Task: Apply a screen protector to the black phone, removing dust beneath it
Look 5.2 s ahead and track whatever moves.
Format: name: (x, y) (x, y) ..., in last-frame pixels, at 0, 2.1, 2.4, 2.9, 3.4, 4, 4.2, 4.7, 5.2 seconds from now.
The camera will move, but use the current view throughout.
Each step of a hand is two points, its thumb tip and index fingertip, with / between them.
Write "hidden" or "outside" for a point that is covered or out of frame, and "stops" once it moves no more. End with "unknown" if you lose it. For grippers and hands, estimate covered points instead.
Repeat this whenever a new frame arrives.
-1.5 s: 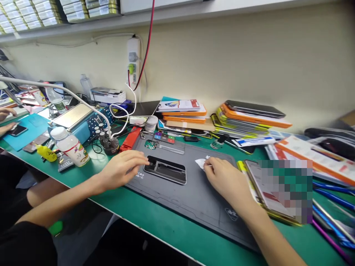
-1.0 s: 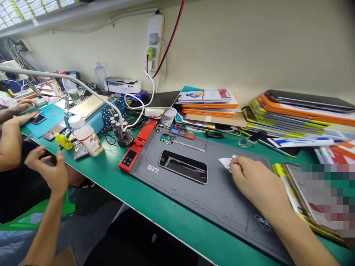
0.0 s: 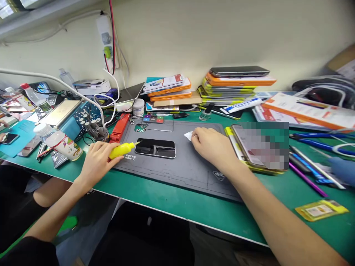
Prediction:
white cleaning cloth: (190, 136) (160, 139) (152, 145) (151, 139) (145, 137) (139, 135) (131, 141) (125, 142) (126, 141)
small yellow squeeze bottle: (122, 150) (36, 164) (38, 161) (45, 158) stops
left hand: (122, 157)/(119, 144) (47, 166)/(35, 167) (51, 161)/(38, 164) unknown
right hand: (196, 135)/(194, 140) (182, 139)/(183, 139) (178, 157)/(172, 147) (164, 158)/(163, 142) (155, 160)/(158, 140) (143, 153)/(152, 138) (138, 166)/(146, 144) (130, 165)/(140, 146) (123, 164)/(135, 144)

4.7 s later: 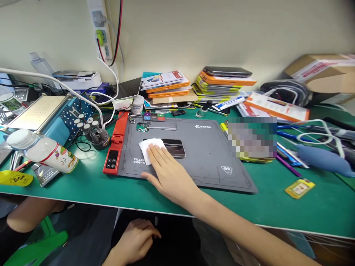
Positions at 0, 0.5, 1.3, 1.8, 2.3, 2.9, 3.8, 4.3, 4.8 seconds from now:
clear glass screen protector: (160, 126) (160, 126) (160, 126) (160, 126) (160, 126) (162, 127) (176, 130) (177, 130) (181, 130)
white cleaning cloth: (150, 149) (146, 146) (170, 146) (177, 148) (181, 149) (203, 132) (216, 132) stops
left hand: (148, 237)/(159, 239) (149, 232)/(160, 230) (157, 235)/(169, 232) outside (141, 126)/(145, 111) (144, 124)/(163, 107) (155, 135)/(170, 120) (159, 136)/(170, 123) (162, 136)/(169, 125)
right hand: (141, 172)/(147, 148) (133, 172)/(141, 146) (163, 169)/(166, 143) (172, 167)/(173, 144) (194, 154)/(182, 152) (195, 127)/(189, 122) (197, 128)/(189, 121) (199, 126)/(193, 117) (185, 139)/(183, 121)

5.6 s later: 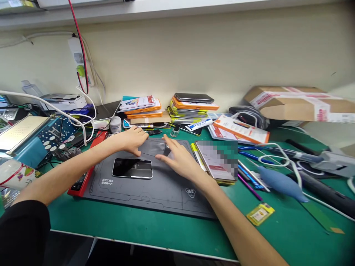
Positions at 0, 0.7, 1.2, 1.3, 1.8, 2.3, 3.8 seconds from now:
clear glass screen protector: (151, 147) (154, 147) (145, 157) (143, 154) (135, 161) (135, 164) (139, 163)
left hand: (139, 152)/(144, 140) (135, 152)/(147, 145) (129, 158)/(147, 157) (130, 162)/(141, 145) (124, 177)/(125, 151) (121, 175)/(124, 153) (121, 172)/(125, 152)
right hand: (158, 153)/(161, 135) (168, 142)/(151, 156) (161, 159)/(150, 153) (157, 163)/(152, 149) (147, 174)/(149, 155) (148, 176)/(146, 154) (151, 174)/(150, 154)

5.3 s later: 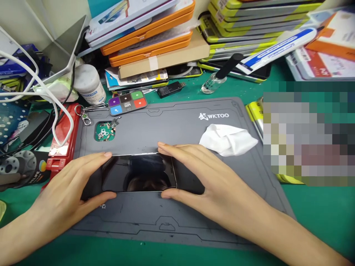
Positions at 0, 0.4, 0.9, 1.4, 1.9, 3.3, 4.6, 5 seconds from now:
left hand: (110, 192)/(109, 155) (108, 189)/(115, 162) (107, 188)/(120, 170) (107, 188)/(120, 170) (107, 188)/(122, 169) (108, 188)/(121, 169) (109, 192)/(118, 171) (110, 194)/(117, 169)
right hand: (164, 186)/(158, 146) (164, 186)/(159, 145) (164, 187)/(167, 153) (166, 191)/(170, 155) (173, 195)/(175, 164) (171, 194)/(174, 167) (170, 184)/(165, 153) (163, 172)/(161, 155)

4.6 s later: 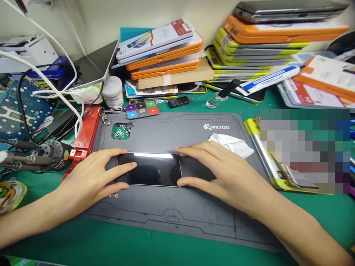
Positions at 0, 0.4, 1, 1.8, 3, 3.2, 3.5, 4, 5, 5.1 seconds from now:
left hand: (123, 182)/(133, 164) (124, 183)/(132, 163) (126, 184)/(131, 156) stops
right hand: (179, 179)/(176, 152) (173, 168)/(172, 155) (169, 150)/(172, 156) (165, 163)/(167, 146) (161, 168)/(165, 157) (160, 159)/(164, 158) (155, 152)/(165, 158) (159, 168)/(164, 157) (159, 184)/(159, 157) (158, 184)/(158, 157)

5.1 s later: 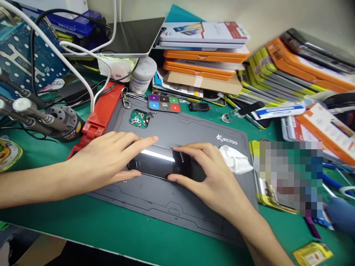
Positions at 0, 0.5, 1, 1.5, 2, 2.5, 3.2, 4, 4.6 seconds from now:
right hand: (169, 175)/(174, 150) (166, 162)/(174, 153) (169, 148)/(176, 156) (166, 148)/(177, 154) (164, 166)/(173, 151) (162, 175)/(172, 152) (157, 146)/(174, 156) (156, 142)/(167, 149) (149, 167)/(156, 144)

